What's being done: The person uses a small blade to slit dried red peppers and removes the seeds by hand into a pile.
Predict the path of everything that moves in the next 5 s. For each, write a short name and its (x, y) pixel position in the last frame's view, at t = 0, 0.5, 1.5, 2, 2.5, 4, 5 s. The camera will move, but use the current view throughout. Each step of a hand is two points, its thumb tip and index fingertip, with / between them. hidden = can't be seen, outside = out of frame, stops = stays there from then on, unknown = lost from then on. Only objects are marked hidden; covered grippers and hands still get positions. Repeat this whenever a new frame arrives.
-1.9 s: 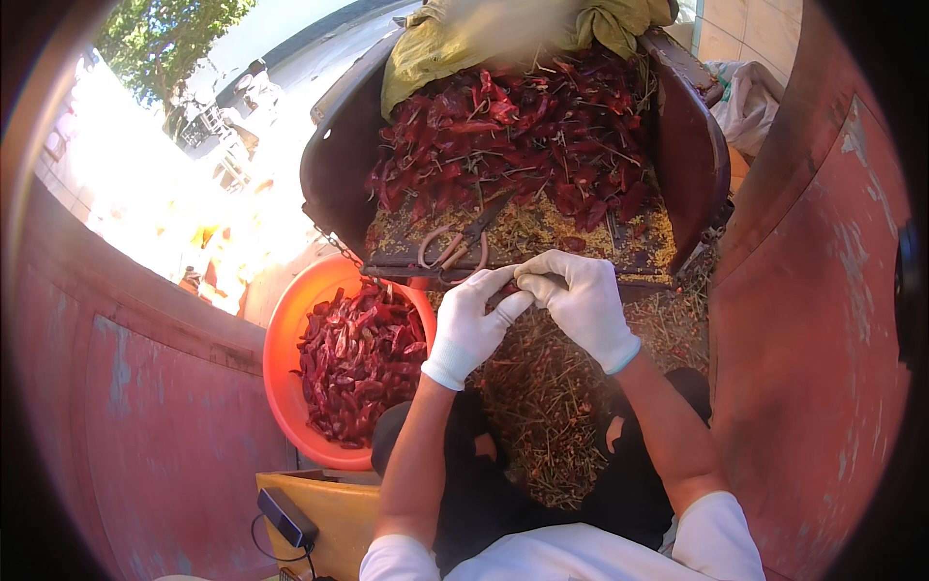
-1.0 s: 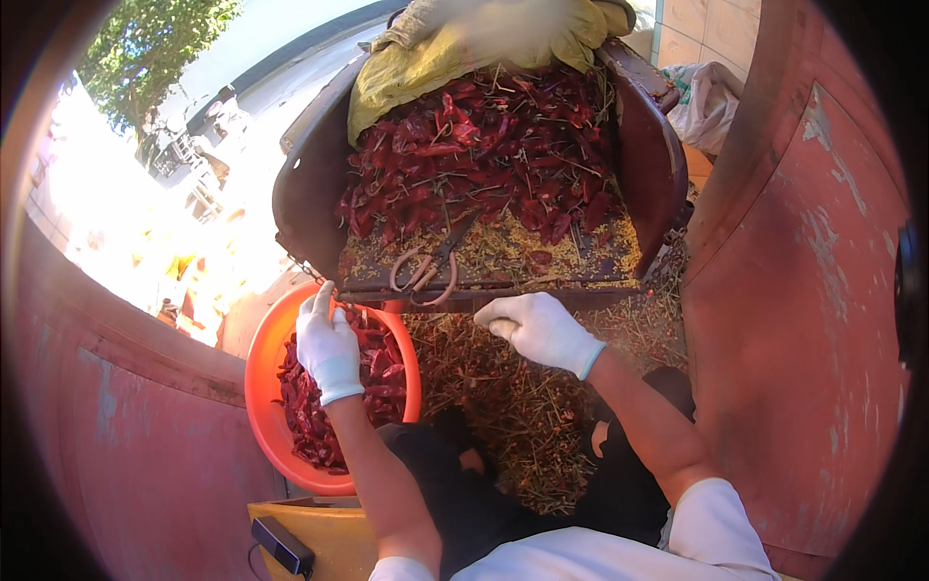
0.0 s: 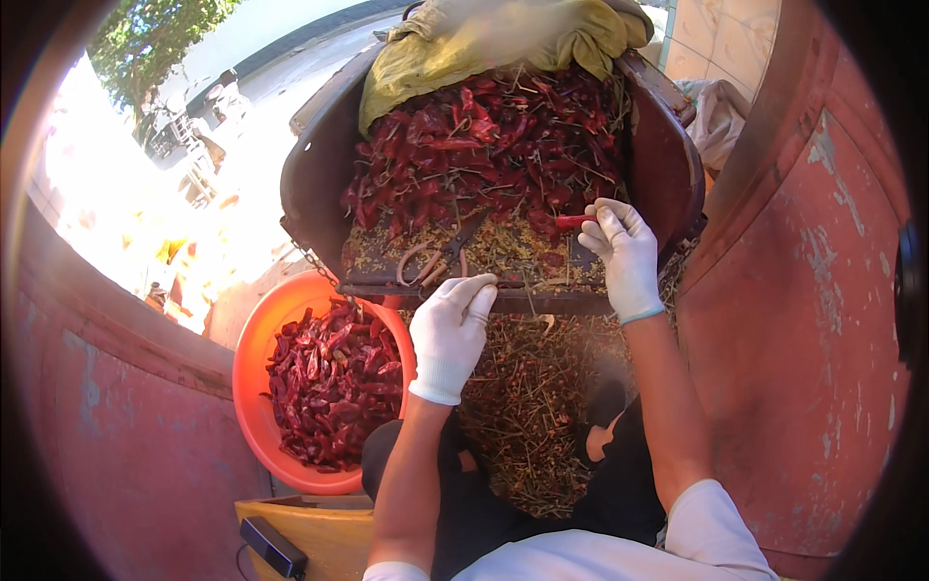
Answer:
slim dried red pepper: (572, 221) (486, 280) (506, 324) (464, 318) hidden (462, 293) hidden
wide crinkled dried red pepper: hidden hidden hidden hidden (545, 235) (516, 267) (504, 306)
left hand: (490, 288)/(488, 276) (494, 285)/(493, 274) (506, 305)/(514, 309) (458, 291)/(472, 275) (477, 282)/(476, 269) (492, 287)/(478, 263) (505, 316)/(499, 304)
right hand: (604, 209)/(596, 203) (517, 297)/(509, 280) (554, 252)/(541, 251) (552, 234)/(554, 226) (568, 224)/(561, 224) (529, 261)/(524, 251) (512, 296)/(517, 291)

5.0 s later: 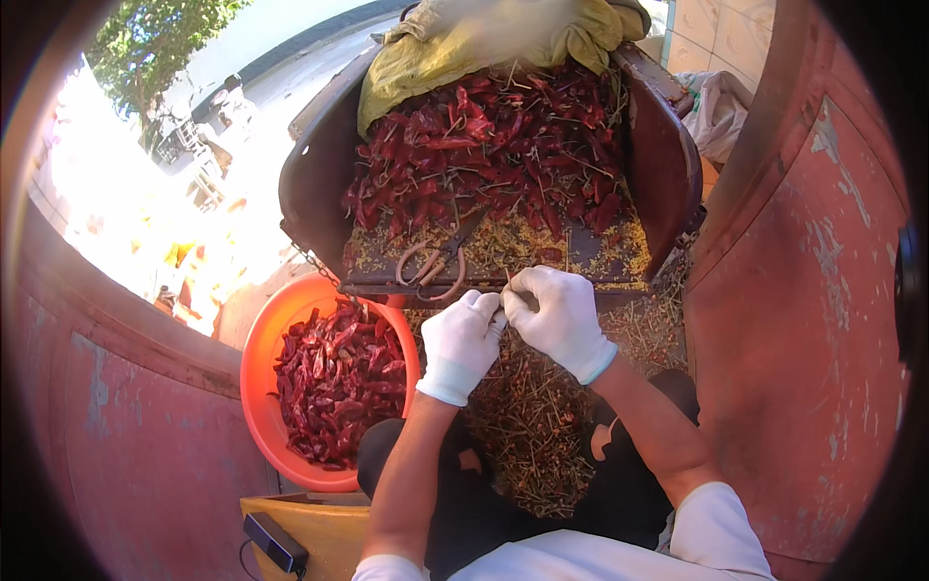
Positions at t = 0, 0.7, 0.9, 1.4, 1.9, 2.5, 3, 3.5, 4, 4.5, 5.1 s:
wide crinkled dried red pepper: (501, 304) (443, 296) (450, 311) (463, 330) hidden hidden hidden hidden hidden hidden hidden
short dried red pepper: hidden hidden hidden (546, 203) (475, 290) (454, 292) hidden hidden hidden hidden hidden
plump dried red pepper with stem: hidden hidden hidden hidden hidden hidden (525, 242) (479, 282) (505, 305) (402, 290) hidden
left hand: (503, 314)/(496, 302) (403, 271)/(425, 290) (420, 278)/(439, 287) (458, 279)/(464, 276) (486, 288)/(482, 280) (468, 290)/(471, 279) (499, 283)/(494, 268) (493, 285)/(487, 274) (504, 309)/(499, 305) (411, 295)/(401, 286) (482, 330)/(483, 324)
right hand: (507, 294)/(513, 288) (569, 225)/(565, 213) (556, 231)/(567, 217) (557, 223)/(561, 215) (524, 279)/(517, 273) (596, 227)/(597, 221) (533, 278)/(536, 269) (506, 315)/(507, 307) (506, 290)/(521, 295) (563, 227)/(545, 247) (541, 291)/(537, 292)

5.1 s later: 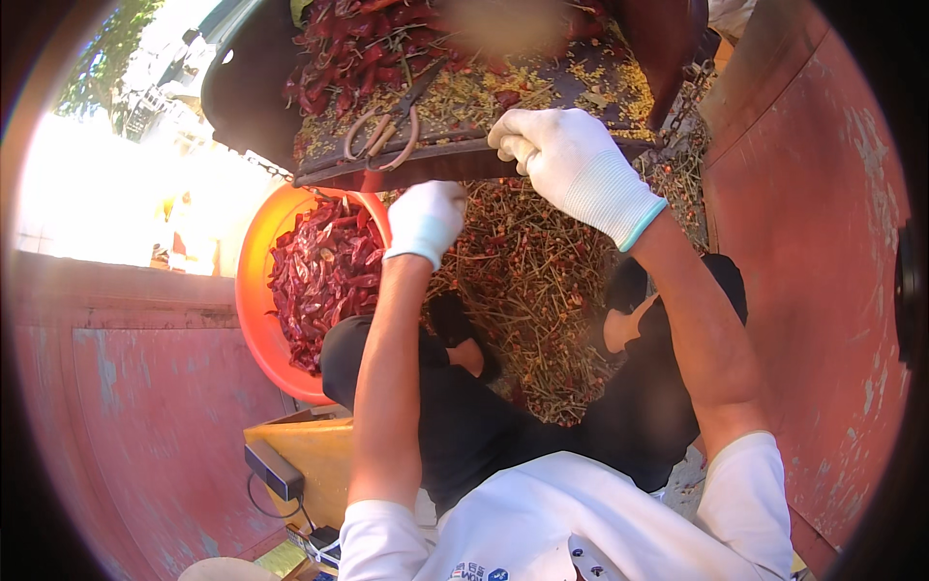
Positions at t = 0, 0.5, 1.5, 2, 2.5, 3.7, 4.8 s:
small dark red pepper: hidden hidden (501, 185) (480, 155) (424, 174) hidden hidden
left hand: (457, 204)/(459, 198) (486, 262)/(486, 240) (500, 193)/(498, 186) (474, 172)/(459, 149) (411, 182)/(396, 164) (463, 153)/(457, 131) (614, 383)/(639, 364)
right hand: (502, 140)/(501, 145) (555, 172)/(558, 171) (520, 164)/(531, 153) (498, 136)/(492, 147) (462, 169)/(453, 179) (459, 347)/(463, 352) (469, 414)/(474, 403)

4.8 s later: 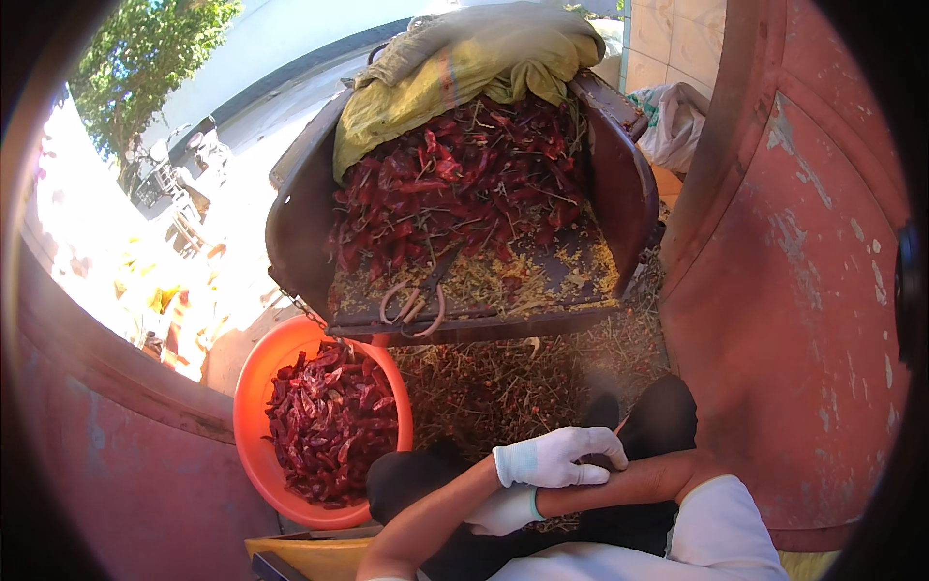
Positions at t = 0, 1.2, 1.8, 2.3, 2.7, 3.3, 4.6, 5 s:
bright red dried pepper: hidden hidden hidden hidden (566, 235) (515, 273) (489, 326) (454, 330)
left hand: (607, 480)/(624, 465) (539, 376)/(546, 372) (476, 333)/(485, 330) (491, 331)/(499, 327) (492, 337)/(497, 331) (490, 293)/(484, 273) (499, 339)/(493, 330) (454, 313)/(466, 302)
right hand: (480, 530)/(482, 523) (530, 465)/(530, 461) (477, 217)/(462, 206) (552, 245)/(543, 232) (581, 239)/(575, 225) (534, 270)/(532, 267) (500, 316)/(495, 315) (543, 269)/(531, 269)

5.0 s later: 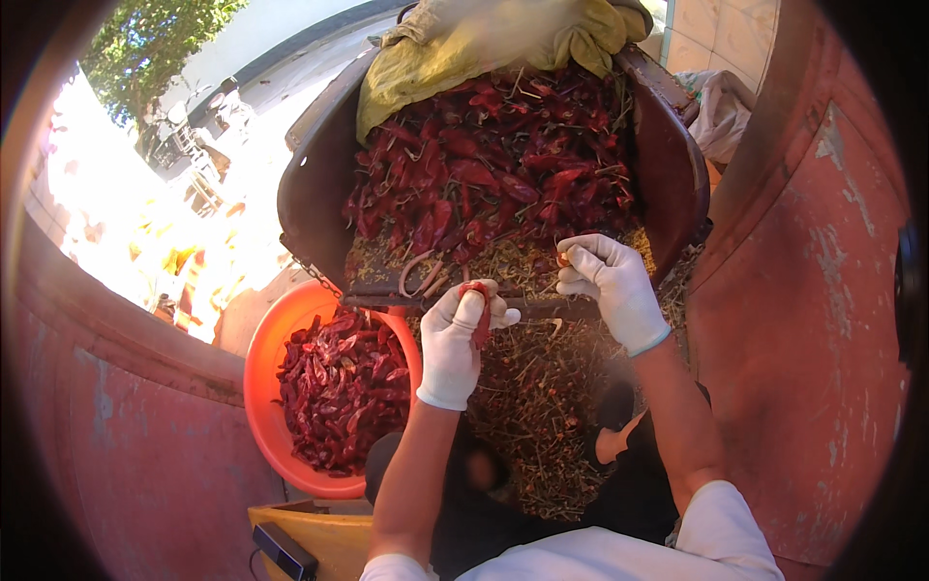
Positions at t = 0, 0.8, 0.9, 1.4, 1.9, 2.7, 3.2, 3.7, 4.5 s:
bright red dried pepper: (478, 311) (486, 302) (492, 299) (443, 309) (455, 327) hidden hidden hidden hidden
tapered dried red pepper: (565, 266) (551, 282) (537, 302) (531, 396) (543, 387) (516, 308) (522, 310) (510, 308) (488, 329)
left hand: (479, 293)/(493, 281) (503, 296)/(501, 281) (508, 293)/(507, 279) (431, 267)/(452, 259) (450, 278)/(471, 266) (511, 312)/(505, 296) (514, 308)/(506, 296) (493, 302)/(498, 307) (488, 293)/(490, 283)
right hand: (578, 252)/(565, 251) (568, 267)/(571, 255) (559, 269)/(562, 257) (522, 340)/(514, 331) (552, 411)/(536, 397) (522, 315)/(527, 299) (531, 314)/(534, 307) (508, 317)/(514, 314) (529, 290)/(515, 283)

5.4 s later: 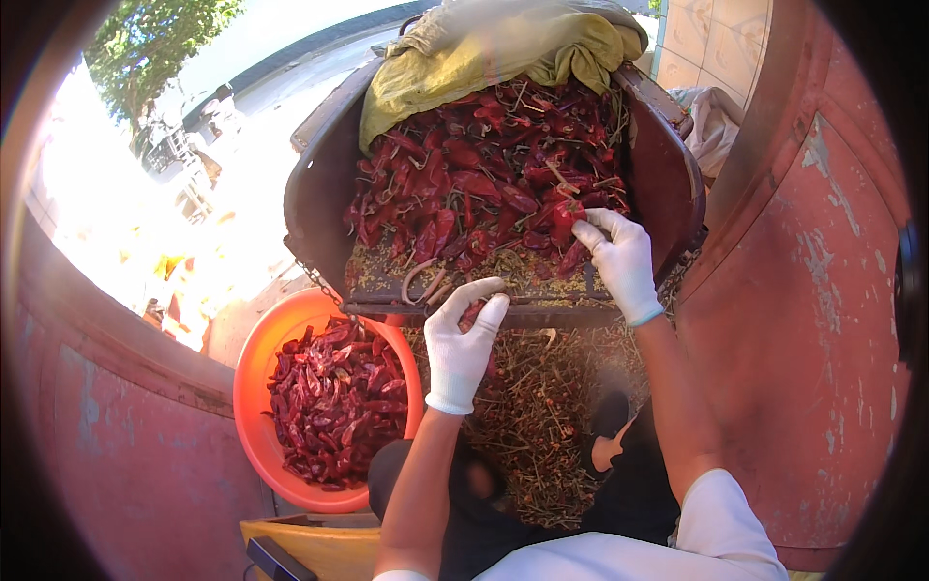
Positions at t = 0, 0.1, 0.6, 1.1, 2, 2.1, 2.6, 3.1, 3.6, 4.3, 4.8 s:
dried red pepper with long stem: (563, 219) (550, 253) (489, 294) (519, 305) (509, 334) (510, 334) (520, 321) (517, 313) (519, 328) (524, 314) (525, 325)
purplish dried pepper: (572, 257) (560, 291) (566, 323) (558, 354) (533, 363) (540, 358) (564, 351) (559, 344) (567, 350) (577, 358) (565, 362)
left hand: (503, 300)/(497, 282) (508, 300)/(496, 274) (499, 302)/(485, 294) (525, 322)/(510, 303) (543, 337)/(538, 321) (543, 337)/(538, 322) (541, 328)/(531, 321) (523, 316)/(527, 317) (545, 339)/(527, 319) (537, 330)/(534, 316) (527, 340)/(523, 331)
right hand: (579, 227)/(582, 218) (561, 256)/(560, 248) (542, 280)/(540, 279) (530, 299)/(539, 293) (537, 320)/(528, 310) (538, 319)/(529, 309) (537, 292)/(524, 293) (527, 290)/(517, 283) (535, 309)/(530, 301) (538, 284)/(527, 290) (530, 292)/(522, 294)

